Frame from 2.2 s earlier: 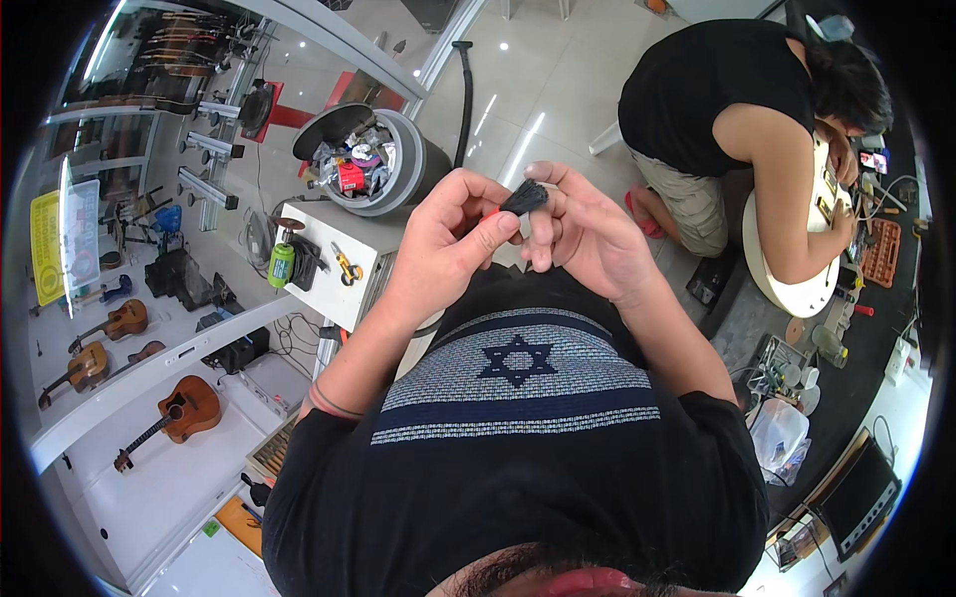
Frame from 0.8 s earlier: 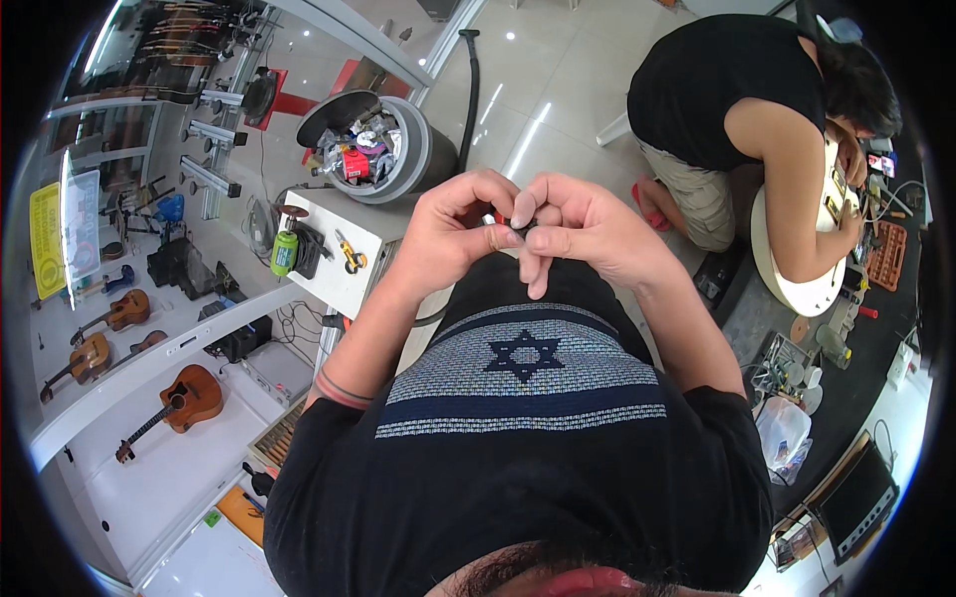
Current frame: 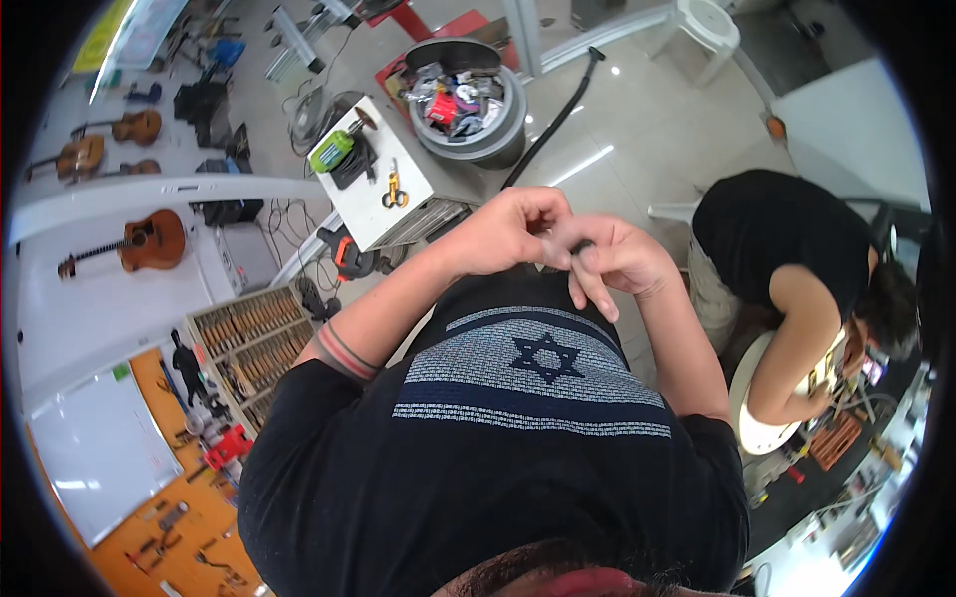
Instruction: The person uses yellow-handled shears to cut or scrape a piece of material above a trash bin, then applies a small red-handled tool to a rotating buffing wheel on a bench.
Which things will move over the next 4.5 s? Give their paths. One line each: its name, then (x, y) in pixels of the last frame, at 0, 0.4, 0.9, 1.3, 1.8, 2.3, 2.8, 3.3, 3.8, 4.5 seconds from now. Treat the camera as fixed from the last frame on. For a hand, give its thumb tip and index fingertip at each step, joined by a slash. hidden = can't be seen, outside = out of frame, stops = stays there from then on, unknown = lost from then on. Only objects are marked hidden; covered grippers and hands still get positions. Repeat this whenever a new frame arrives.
small brush with red collar and black bristles: (562, 248) (471, 151) (466, 113) (475, 100) (480, 100) (471, 94) (481, 101) stops
yellow-handled shears: (394, 188) (394, 188) (394, 188) (397, 193) (400, 195) (414, 174) (461, 123) (468, 126) stops
left hand: (565, 260)/(560, 236) (466, 129)/(476, 129) (456, 116)/(469, 115) (400, 207)/(395, 199) (406, 210)/(392, 199) (420, 187)/(418, 183) (462, 141)/(461, 125) (471, 142)/(471, 129) stops
right hand: (589, 242)/(546, 227) (469, 127)/(455, 133) (461, 96)/(453, 108) (474, 82)/(457, 96) (471, 84)/(463, 96) (470, 91)/(467, 103) (479, 101)/(480, 111) stops

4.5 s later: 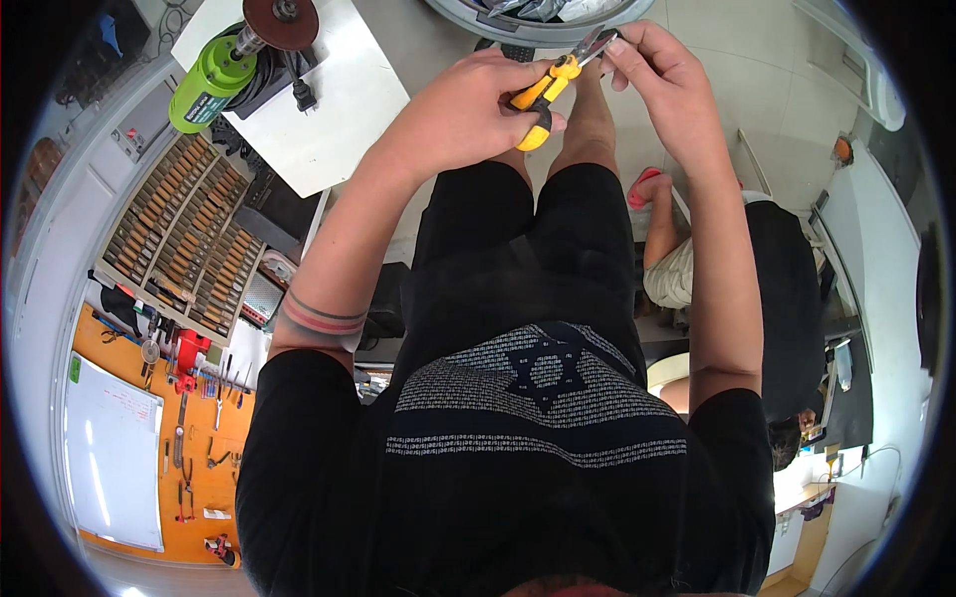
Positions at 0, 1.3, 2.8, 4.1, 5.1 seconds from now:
yellow-handled shears: (556, 79) (558, 79) (540, 72) (555, 84) (538, 61)
left hand: (560, 130)/(552, 72) (560, 122)/(557, 75) (549, 118)/(540, 72) (554, 117)/(552, 75) (556, 104)/(544, 52)

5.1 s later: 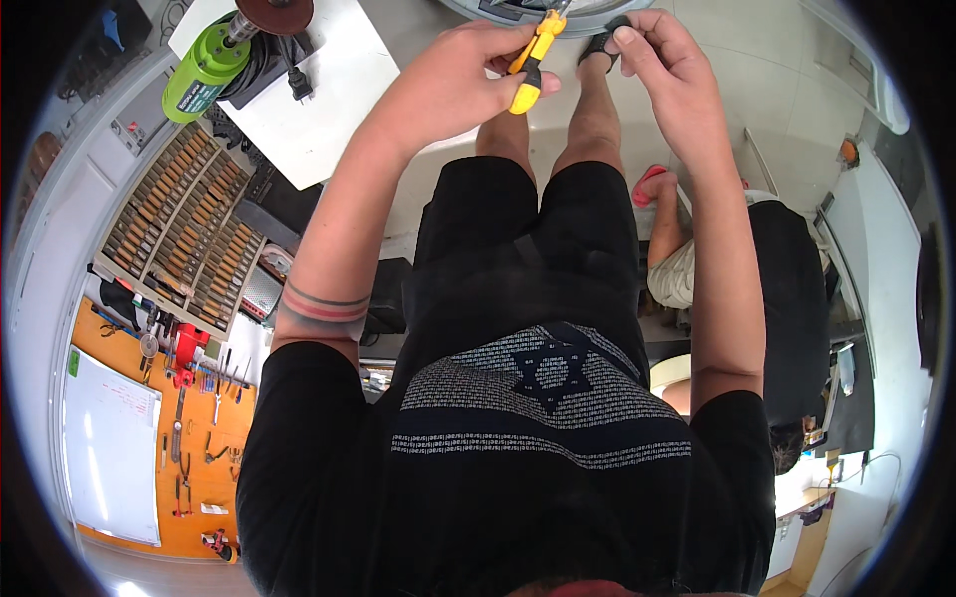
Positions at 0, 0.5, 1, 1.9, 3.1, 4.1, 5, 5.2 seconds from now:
small brush with red collar and black bristles: (618, 27) (625, 24) (623, 21) (621, 23) (609, 19) (614, 22) (619, 19) (639, 36)
yellow-handled shears: (542, 40) (558, 61) (565, 59) (559, 60) (555, 55) (549, 50) (556, 54) (528, 28)
left hand: (562, 91)/(548, 39) (554, 104)/(555, 49) (549, 96)/(562, 47) (550, 92)/(553, 58) (551, 96)/(554, 44) (542, 81)/(543, 38) (554, 95)/(553, 57) (542, 73)/(524, 33)
right hand: (624, 29)/(614, 40) (636, 23)/(621, 40) (629, 21)/(620, 33) (626, 23)/(620, 39) (614, 24)/(607, 40) (624, 21)/(613, 34) (616, 21)/(616, 28) (609, 19)/(615, 18)

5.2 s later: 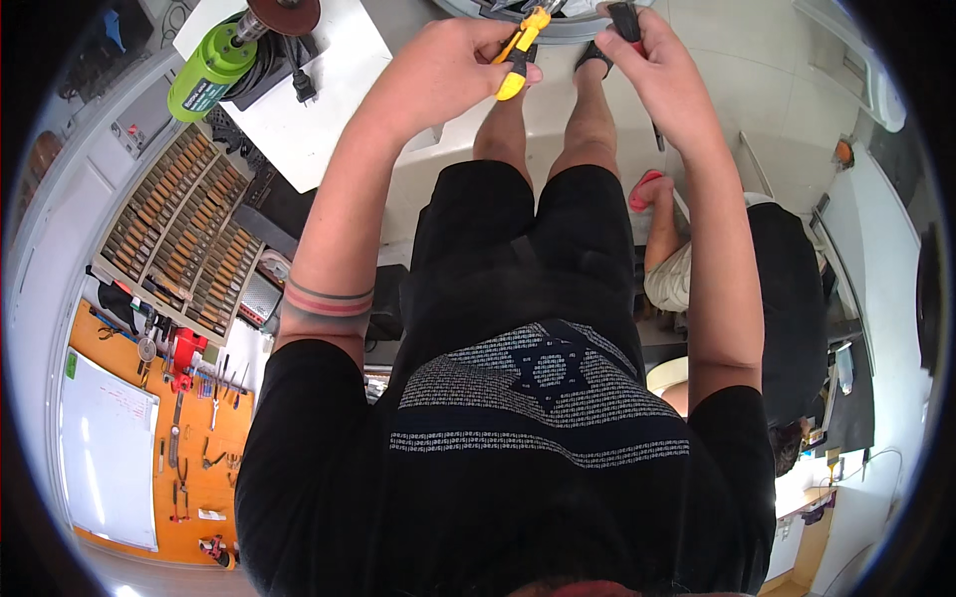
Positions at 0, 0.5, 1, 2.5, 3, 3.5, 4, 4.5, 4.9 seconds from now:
small brush with red collar and black bristles: (635, 42) (609, 35) outside outside outside (404, 257) (355, 394) (370, 404) (381, 390)
yellow-handled shears: (527, 34) (538, 34) (496, 58) (506, 93) (444, 272) (358, 393) (367, 442) (376, 421) (391, 401)
left hand: (541, 78)/(524, 39) (541, 60)/(512, 21) (510, 83)/(456, 50) (474, 96)/(471, 76) (487, 223)/(446, 206) (380, 346)/(347, 338) (372, 410)/(376, 415) (384, 395)/(387, 399) (383, 396)/(386, 397)
right hand: (605, 25)/(611, 25) (554, 8)/(569, 16) outside outside outside (504, 18)/(500, 5) (354, 401)/(356, 394) (377, 407)/(371, 402) (386, 387)/(389, 385)

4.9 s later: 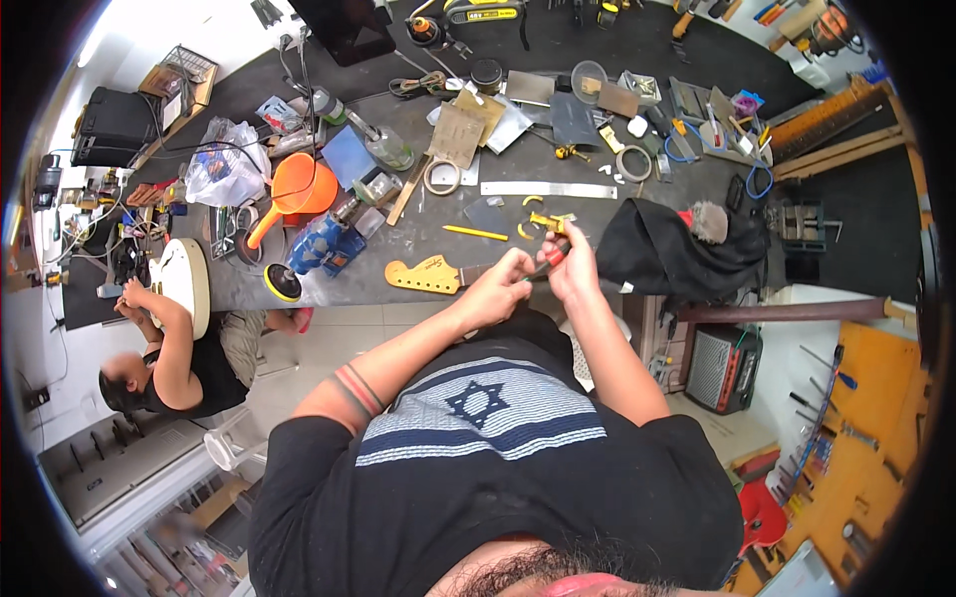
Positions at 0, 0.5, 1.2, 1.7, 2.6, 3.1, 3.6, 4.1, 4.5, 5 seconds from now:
small brush with red collar and black bristles: (554, 258) (393, 270) (440, 283) (385, 292) (445, 291) (454, 294) (465, 282) (436, 319) (372, 321) (284, 308)
yellow-handled shears: (547, 222) (614, 94) (601, 102) (601, 102) (601, 102) (601, 102) (601, 102) (601, 102) (601, 102) hidden
left hand: (530, 284)/(530, 273) (398, 291)/(392, 274) (431, 289)/(438, 288) (396, 297)/(395, 294) (422, 284)/(428, 283) (435, 282)/(444, 289) (442, 277)/(451, 278) (428, 324)/(404, 279) (378, 326)/(375, 325) (284, 313)/(286, 310)
right hand: (569, 218)/(557, 224) (603, 127)/(594, 124) (532, 285)/(516, 255) (531, 282)/(511, 254) (491, 272)/(460, 274) (500, 284)/(466, 280) (493, 301)/(479, 254) (448, 308)/(446, 304) (377, 297)/(384, 295) (356, 250)/(321, 220)

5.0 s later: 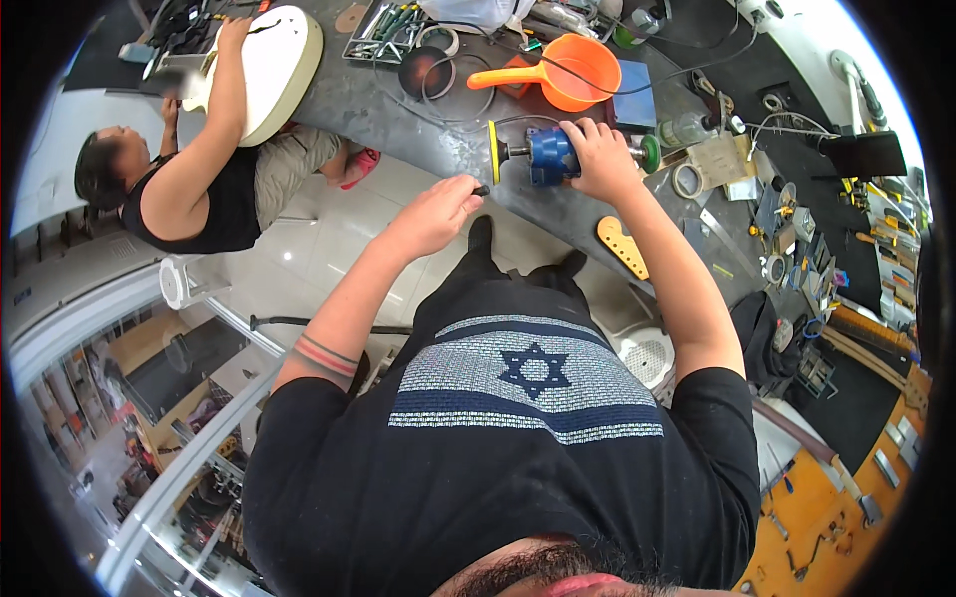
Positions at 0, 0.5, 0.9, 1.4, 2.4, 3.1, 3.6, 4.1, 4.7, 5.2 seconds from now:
small brush with red collar and black bristles: (475, 191) (482, 190) (477, 206) (479, 227) (467, 172) (469, 174) (470, 171) (473, 174) (467, 175) (466, 179)
left hand: (477, 198)/(470, 193) (483, 190)/(478, 198) (484, 210)/(479, 218) (473, 232)/(474, 230) (462, 173)/(466, 174) (467, 176)/(471, 175) (470, 170)/(474, 170) (479, 172)/(475, 181) (475, 180)/(469, 187) (481, 180)/(471, 189)
right hand: (575, 177)/(564, 122) (513, 210)/(512, 154) (490, 213)/(494, 208) (489, 224)/(495, 226) (545, 191)/(553, 134) stops

